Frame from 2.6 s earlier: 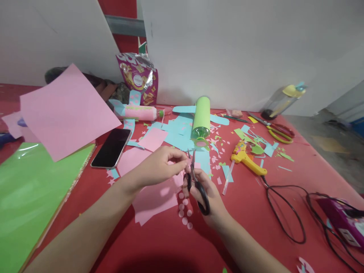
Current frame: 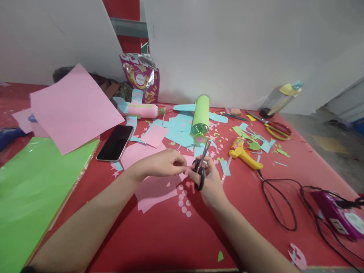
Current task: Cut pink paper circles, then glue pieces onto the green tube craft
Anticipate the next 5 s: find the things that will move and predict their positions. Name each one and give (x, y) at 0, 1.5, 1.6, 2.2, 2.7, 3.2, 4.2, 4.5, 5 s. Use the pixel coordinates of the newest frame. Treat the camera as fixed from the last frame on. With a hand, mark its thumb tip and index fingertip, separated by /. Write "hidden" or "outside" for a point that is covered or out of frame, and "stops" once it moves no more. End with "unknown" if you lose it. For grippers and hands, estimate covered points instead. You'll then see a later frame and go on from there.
black-handled scissors: (200, 164) (192, 174) (193, 172) (223, 160) (220, 171) (220, 169) (212, 183) stops
small pink paper circle: (187, 168) (186, 181) (186, 181) (192, 186) (192, 186) (192, 186) (192, 186) (192, 186) hidden
left hand: (186, 170)/(178, 176) (179, 184)/(186, 183) (178, 182)/(184, 182) (183, 199)/(193, 189) (187, 203)/(197, 193) (178, 187)/(185, 185) (173, 198)/(190, 191) (174, 201)/(186, 197) (173, 206)/(190, 205)
right hand: (187, 171)/(197, 160) (198, 182)/(191, 174) (197, 180)/(192, 171) (213, 163)/(221, 158) (212, 176)/(218, 166) (216, 174)/(217, 166) (204, 195)/(204, 180) stops

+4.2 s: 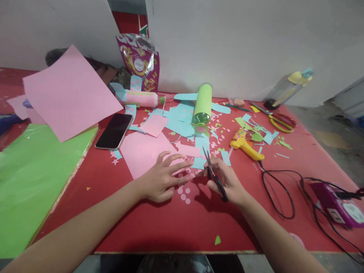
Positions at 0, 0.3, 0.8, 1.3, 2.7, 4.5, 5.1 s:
black-handled scissors: (212, 172) (211, 172) (210, 172) (211, 170) (206, 157) stops
green tube craft with blue wings: (203, 106) (203, 106) (203, 106) (203, 106) (206, 104) (186, 123) (186, 123)
left hand: (173, 186)/(190, 180) (174, 189)/(186, 185) (173, 193)/(190, 193) (173, 194)/(190, 193) (202, 115)/(198, 100) (174, 135)/(182, 115) (176, 134)/(184, 117)
right hand: (204, 182)/(205, 168) (203, 183)/(204, 168) (203, 181)/(204, 169) (203, 179)/(205, 167) (237, 152)/(236, 144) (237, 151)/(234, 152) (229, 153)/(231, 157)

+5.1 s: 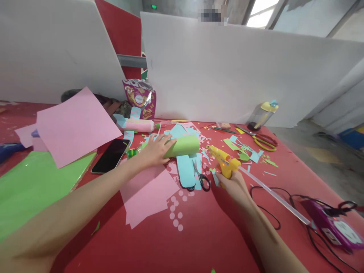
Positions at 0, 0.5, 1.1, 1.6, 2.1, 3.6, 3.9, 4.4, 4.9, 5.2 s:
green tube craft with blue wings: (177, 146) (169, 143) stops
yellow hot glue gun: (227, 162) (210, 161) (198, 143) (195, 146) (194, 146) (197, 145) (199, 144) (202, 143) (205, 143) (205, 143)
left hand: (169, 156)/(175, 141) (157, 155)/(160, 148) (155, 157)/(160, 147) stops
right hand: (216, 173)/(218, 177) (209, 174)/(208, 173) (203, 153)/(204, 154) (198, 155)/(200, 158) (197, 155)/(200, 158) (199, 155)/(202, 155) (201, 155)/(207, 155) (204, 154)/(211, 155) (206, 154)/(212, 155) (208, 153)/(213, 155)

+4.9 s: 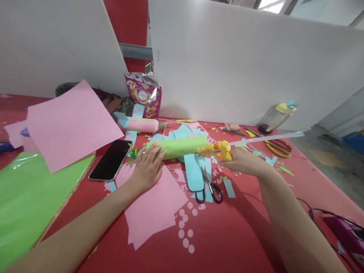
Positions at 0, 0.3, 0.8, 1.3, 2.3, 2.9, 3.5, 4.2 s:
yellow hot glue gun: (219, 150) (220, 150) (231, 148) (222, 163) (230, 166) stops
small pink paper circle: hidden hidden hidden hidden (197, 204) (199, 203) (196, 155) (195, 155)
right hand: (220, 163)/(226, 164) (221, 162)/(227, 164) (234, 156)/(238, 149) (230, 168)/(228, 165) (202, 201)/(199, 206) (204, 197)/(204, 204) (196, 153)/(196, 158) (196, 156)/(194, 159)

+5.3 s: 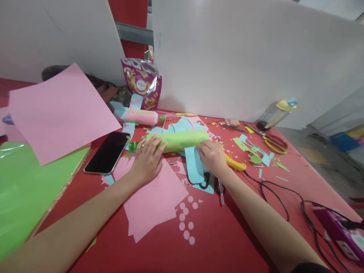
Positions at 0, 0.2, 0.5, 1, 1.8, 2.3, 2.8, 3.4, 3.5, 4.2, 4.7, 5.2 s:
small pink paper circle: (191, 199) (191, 199) (191, 199) (191, 199) (191, 199) (189, 197) (189, 197) (199, 152) (197, 152) (196, 149) (194, 149) (193, 147)
right hand: (198, 146)/(195, 148) (198, 145)/(196, 148) (197, 143)/(196, 147) (197, 142)/(197, 147) (193, 198)/(191, 200) (193, 200)/(191, 203) (195, 202)/(191, 202) (199, 152)/(197, 156) (198, 149)/(197, 154) (196, 150)/(195, 153) (195, 148)/(193, 150) (195, 146)/(194, 150)

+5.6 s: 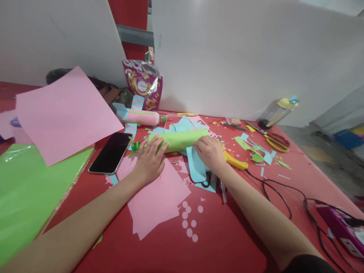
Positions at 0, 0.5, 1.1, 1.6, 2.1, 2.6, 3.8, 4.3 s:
small pink paper circle: (200, 209) (200, 209) (200, 209) (200, 210) (198, 173) (194, 149) (192, 146) (192, 145)
right hand: (197, 143)/(195, 147) (201, 145)/(195, 146) (194, 187)/(189, 190) (202, 205)/(200, 214) (200, 170)/(199, 176) (195, 149)/(194, 153) (192, 144)/(192, 148) (197, 144)/(193, 146)

